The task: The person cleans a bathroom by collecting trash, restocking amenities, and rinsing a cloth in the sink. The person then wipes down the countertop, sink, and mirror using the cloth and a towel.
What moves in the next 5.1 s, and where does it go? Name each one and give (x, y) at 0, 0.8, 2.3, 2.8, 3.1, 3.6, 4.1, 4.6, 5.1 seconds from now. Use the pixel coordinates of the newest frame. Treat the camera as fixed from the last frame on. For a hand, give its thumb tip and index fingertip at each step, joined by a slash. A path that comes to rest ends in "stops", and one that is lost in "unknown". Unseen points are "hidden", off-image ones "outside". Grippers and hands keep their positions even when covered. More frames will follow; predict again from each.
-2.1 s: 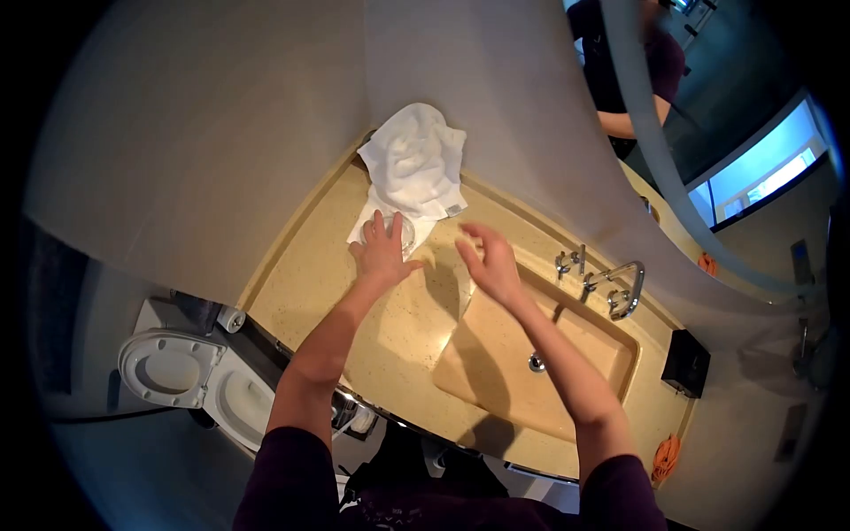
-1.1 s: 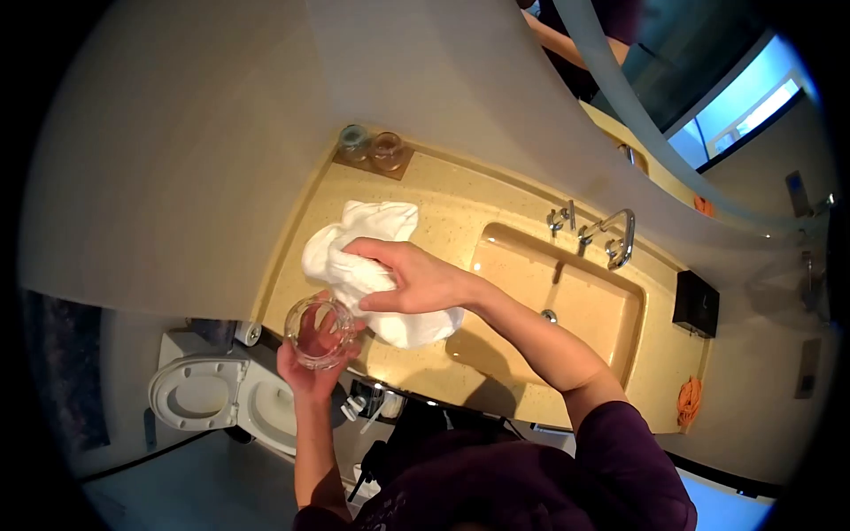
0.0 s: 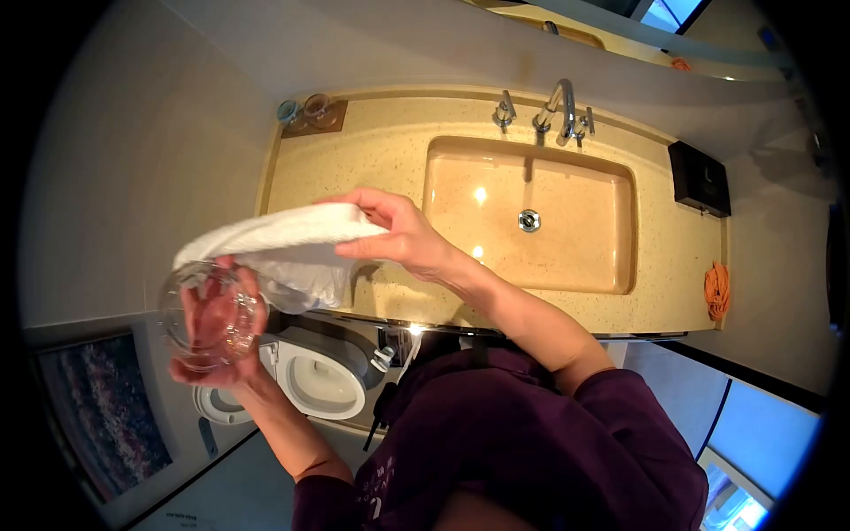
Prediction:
white towel: (286, 252) (312, 228) (326, 237) (335, 257) (326, 248) (349, 202) (379, 165) (384, 308) (294, 324)
clear glass ashtray: (209, 316) hidden (315, 234) (318, 242) (280, 270) (286, 302) (286, 305) (273, 362) (314, 444)
left hand: (173, 366)/(193, 273) (272, 228)/(303, 212) (293, 218)/(296, 215) (299, 233)/(314, 245) (282, 268)/(289, 276) (283, 300)/(290, 305) (280, 304)/(293, 301) (271, 360)/(280, 368) (308, 442)/(320, 435)
right hand: (340, 256)/(326, 220) (330, 268)/(293, 254) (312, 229)/(305, 220) (318, 221)/(329, 232) (333, 254)/(335, 201) (366, 204)/(352, 188) (385, 190)/(379, 158) (396, 329)/(368, 314) (297, 347)/(281, 340)

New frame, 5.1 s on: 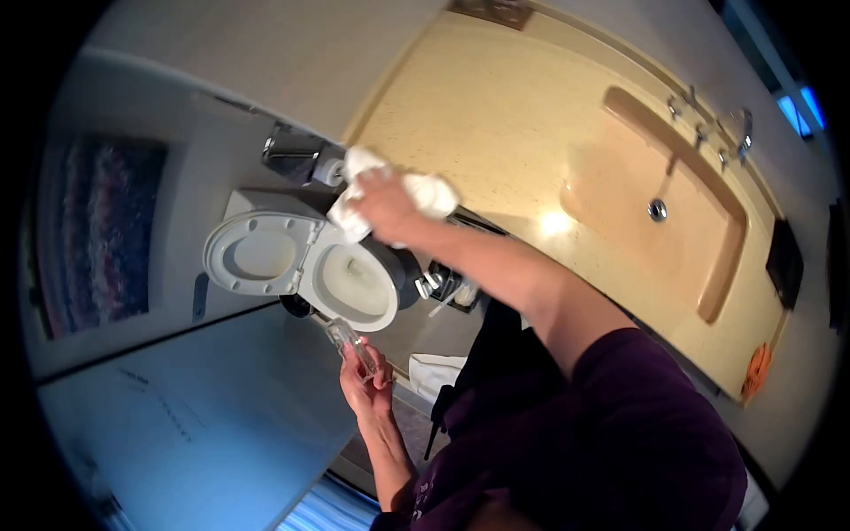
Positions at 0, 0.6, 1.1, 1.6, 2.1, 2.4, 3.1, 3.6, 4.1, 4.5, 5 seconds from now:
white towel: (385, 194) (619, 355) (620, 287) (686, 361) (689, 394) (659, 374) (754, 398) (748, 274) (768, 349) (708, 279) (722, 289)
clear glass ashtray: (352, 349) (459, 313) (589, 301) (625, 276) (683, 286) (707, 318) (731, 351) (731, 319) (717, 280) (769, 290) (754, 344)
left hand: (345, 344)/(366, 339) (458, 309)/(474, 316) (594, 294)/(596, 311) (636, 270)/(626, 285) (692, 282)/(679, 293) (712, 317)/(701, 324) (735, 350)/(732, 356) (737, 316)/(732, 327) (725, 273)/(721, 287) (775, 288)/(770, 295) (760, 339)/(756, 328)
right hand: (381, 220)/(363, 204) (609, 371)/(614, 341) (608, 300)/(626, 265) (671, 371)/(695, 366) (678, 400)/(698, 388) (651, 378)/(674, 368) (744, 408)/(758, 403) (746, 281)/(754, 259) (775, 355)/(777, 344) (715, 268)/(713, 261) (724, 307)/(717, 301)

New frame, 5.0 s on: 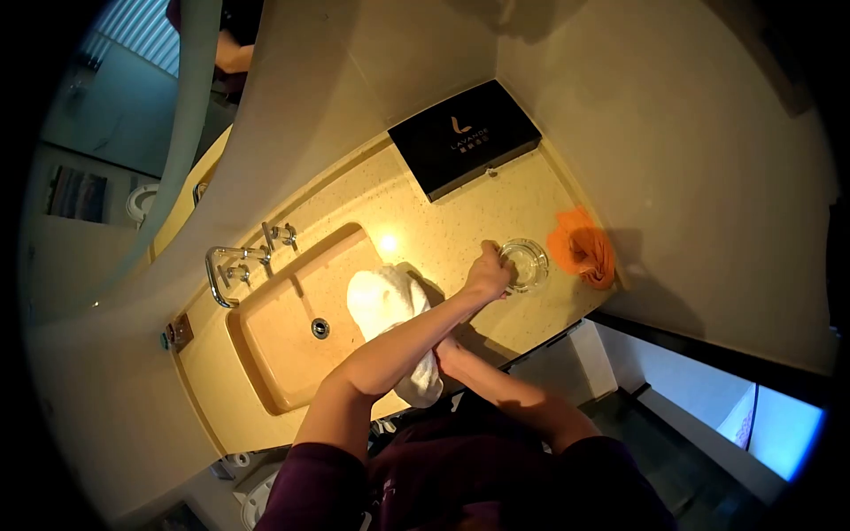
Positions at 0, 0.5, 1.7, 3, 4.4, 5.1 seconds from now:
white towel: (390, 319) (395, 294) (320, 255) (102, 290) (87, 171) (127, 281)
left hand: (509, 261)/(499, 255) (526, 264)/(515, 238) (374, 240)/(390, 227) (255, 389)/(259, 382) (283, 395)/(285, 388) (257, 403)/(258, 402)
right hand: (415, 322)/(403, 328) (412, 309)/(404, 308) (324, 244)/(321, 230) (115, 291)/(91, 294) (93, 163)/(68, 135) (123, 309)/(123, 302)

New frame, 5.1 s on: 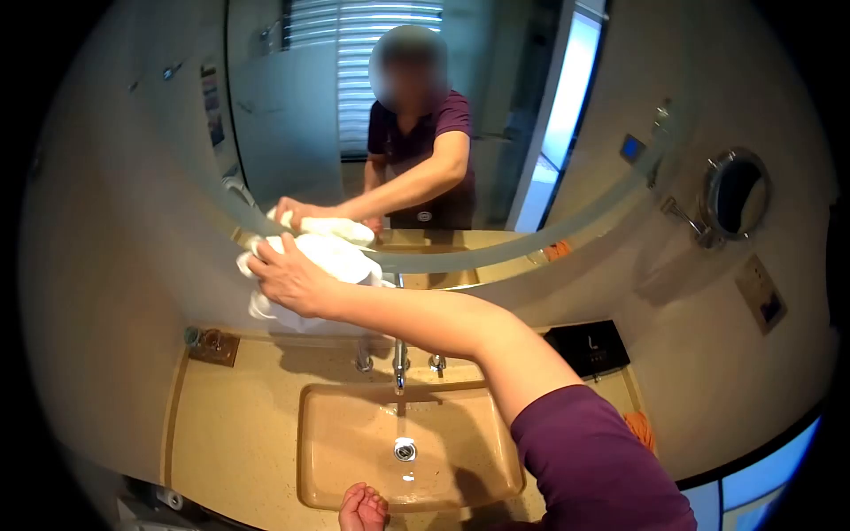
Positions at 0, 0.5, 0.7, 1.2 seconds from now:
white towel: (319, 272) (529, 285) (540, 333) (495, 466)
left hand: (361, 491)/(362, 491) (423, 502)/(430, 498) (448, 473)/(473, 464) (416, 485)/(437, 459)
right hand: (278, 285)/(282, 279) (527, 291)/(521, 281) (549, 344)/(542, 326) (560, 444)/(549, 410)

